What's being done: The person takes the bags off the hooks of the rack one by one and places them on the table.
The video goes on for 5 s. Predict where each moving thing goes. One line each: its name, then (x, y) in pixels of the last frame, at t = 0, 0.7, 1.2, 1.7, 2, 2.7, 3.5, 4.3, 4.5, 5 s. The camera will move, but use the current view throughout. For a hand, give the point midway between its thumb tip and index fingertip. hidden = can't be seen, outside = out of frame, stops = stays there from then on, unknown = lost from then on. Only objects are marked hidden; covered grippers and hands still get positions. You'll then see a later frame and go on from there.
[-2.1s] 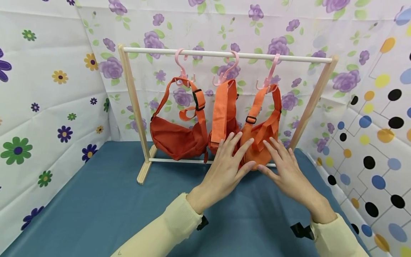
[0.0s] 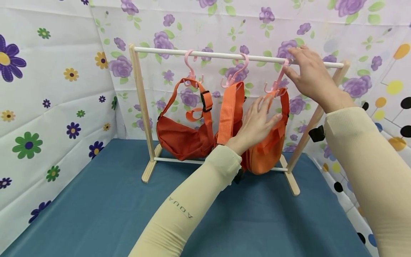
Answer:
bright orange shoulder bag: (266, 150) (267, 147) (267, 149) (270, 149) (273, 146) (275, 167) (274, 169) (274, 170) (274, 170) (274, 175)
left hand: (272, 105) (264, 104) (262, 102) (272, 90) (284, 87) (287, 98) (285, 102) (284, 102) (285, 102) (285, 108)
right hand: (283, 60) (279, 61) (278, 60) (278, 61) (278, 61) (278, 60) (285, 63) (301, 106) (297, 119) (287, 140)

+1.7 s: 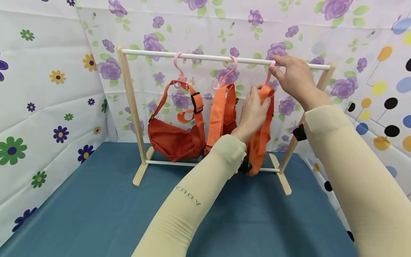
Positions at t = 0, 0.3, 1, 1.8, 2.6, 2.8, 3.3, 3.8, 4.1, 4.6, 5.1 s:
bright orange shoulder bag: (258, 150) (261, 147) (263, 168) (262, 171) (262, 171) (262, 171) (263, 176) (268, 182) (275, 182) (288, 182) (296, 189)
left hand: (262, 92) (272, 88) (276, 99) (273, 103) (272, 104) (273, 104) (273, 109) (270, 124) (264, 135) (256, 153) (254, 168)
right hand: (267, 62) (266, 63) (267, 62) (273, 65) (290, 107) (286, 120) (278, 141) (289, 149) (300, 147) (311, 140) (312, 139)

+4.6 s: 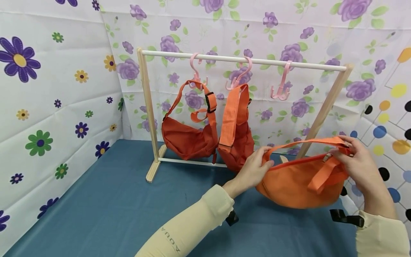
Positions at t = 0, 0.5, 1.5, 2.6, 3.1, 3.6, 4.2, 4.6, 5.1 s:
bright orange shoulder bag: (301, 183) (309, 190) (310, 211) (305, 226) (307, 226) stops
left hand: (269, 153) (266, 168) (261, 190) (257, 191) (259, 193) (262, 195) (262, 194) stops
right hand: (325, 142) (326, 140) (337, 159) (325, 193) (326, 194) (324, 193) (325, 193) (321, 193) (318, 190)

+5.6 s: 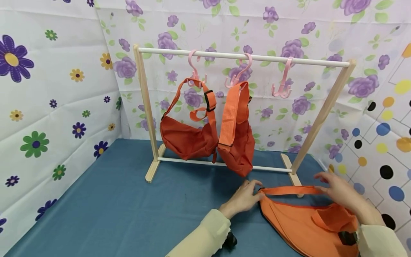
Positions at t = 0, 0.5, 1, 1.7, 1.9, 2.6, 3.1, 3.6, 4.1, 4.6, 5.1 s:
left hand: (260, 188) (252, 188) (250, 187) (251, 190) (252, 187) (244, 158) (238, 138) (234, 123) (233, 112) (237, 94) (237, 91)
right hand: (308, 182) (294, 182) (282, 180) (270, 173) (268, 169) (263, 149) (263, 127) (262, 100) (257, 83) (252, 71) (248, 66)

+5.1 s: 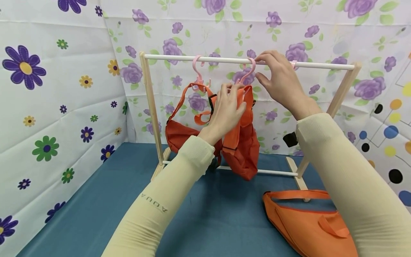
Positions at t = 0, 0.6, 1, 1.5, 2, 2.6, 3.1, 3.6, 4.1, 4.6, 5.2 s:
dark red-orange shoulder bag: (242, 152) (243, 152) (241, 153) (242, 155) (242, 153) (241, 155) (237, 163) (234, 170) (232, 175) (229, 177) (228, 190)
left hand: (241, 95) (241, 93) (236, 93) (236, 92) (238, 90) (243, 82) (244, 86) (245, 89) (240, 93) (239, 96) (221, 109)
right hand: (251, 69) (244, 67) (241, 67) (241, 67) (241, 67) (242, 66) (241, 66) (241, 64) (262, 85) (252, 141) (246, 159)

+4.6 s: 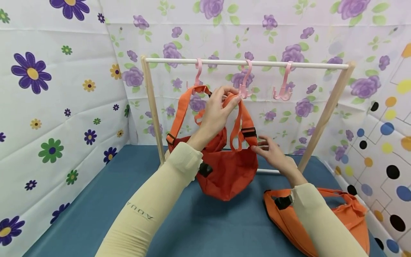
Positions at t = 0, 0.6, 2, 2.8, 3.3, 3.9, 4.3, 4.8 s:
dark red-orange shoulder bag: (227, 173) (227, 188) (226, 209) (227, 213) stops
left hand: (237, 96) (219, 110) (205, 147) (204, 154) (205, 163) (197, 178) (192, 188) (189, 184)
right hand: (251, 140) (245, 158) (252, 180) (253, 184) (254, 186) (257, 192) stops

